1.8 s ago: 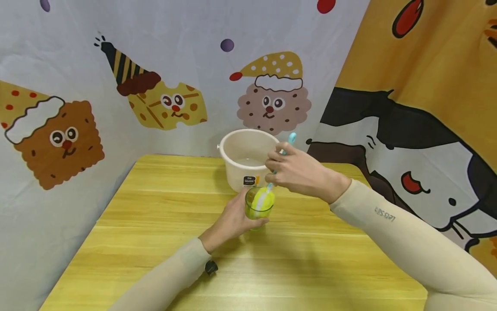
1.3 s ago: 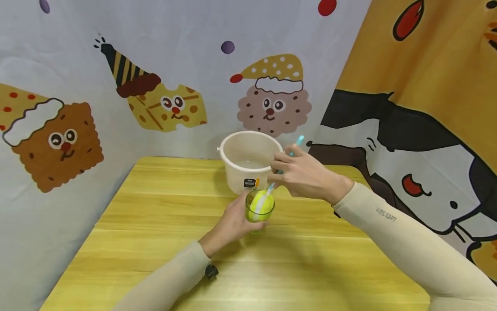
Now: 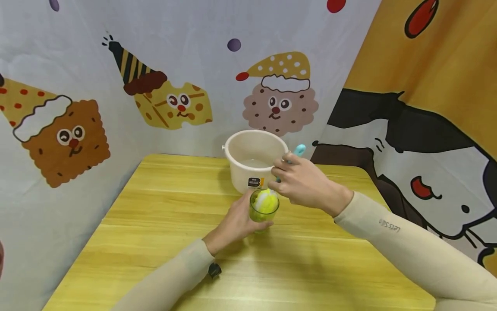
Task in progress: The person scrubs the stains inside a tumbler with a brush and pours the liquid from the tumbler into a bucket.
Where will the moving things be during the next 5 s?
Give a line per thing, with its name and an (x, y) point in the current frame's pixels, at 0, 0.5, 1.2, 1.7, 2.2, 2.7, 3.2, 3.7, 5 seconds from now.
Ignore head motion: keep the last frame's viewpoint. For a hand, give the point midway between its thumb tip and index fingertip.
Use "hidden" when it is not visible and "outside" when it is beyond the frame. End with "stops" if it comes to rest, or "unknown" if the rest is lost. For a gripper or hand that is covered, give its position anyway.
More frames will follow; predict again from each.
yellow sponge brush with blue handle: (271, 195) (269, 201) (267, 205) (266, 205) (267, 205) (268, 204) (270, 202) (272, 196) (272, 196)
right hand: (285, 181) (278, 189) (274, 195) (271, 196) (273, 196) (277, 194) (277, 195) (278, 191) (279, 192)

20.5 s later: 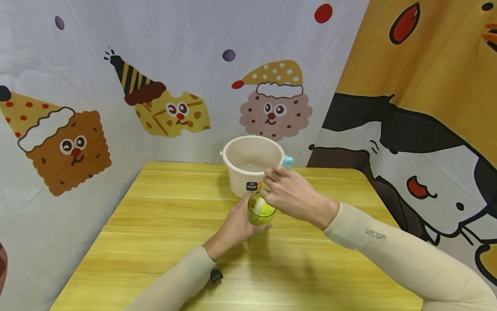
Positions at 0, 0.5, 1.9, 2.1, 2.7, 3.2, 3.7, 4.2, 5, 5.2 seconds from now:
yellow sponge brush with blue handle: (265, 204) (265, 205) (267, 205) (267, 204) (269, 201) (272, 197) (277, 192) (285, 189) (294, 190) (296, 189)
right hand: (275, 191) (276, 193) (277, 193) (278, 193) (275, 195) (277, 194) (282, 190) (290, 190) (301, 189) (303, 190)

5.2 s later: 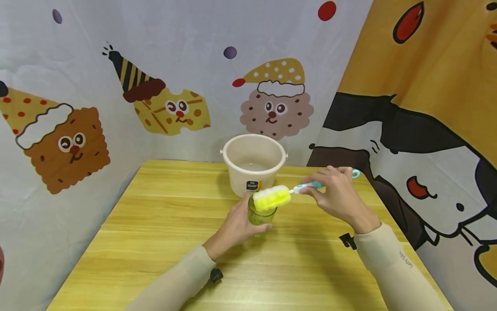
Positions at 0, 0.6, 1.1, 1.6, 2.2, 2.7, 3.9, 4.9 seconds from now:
yellow sponge brush with blue handle: (297, 189) (304, 191) (309, 192) (317, 193) (324, 199) (328, 200) (331, 208) (329, 210)
right hand: (304, 189) (309, 194) (315, 195) (323, 197) (329, 203) (333, 205) stops

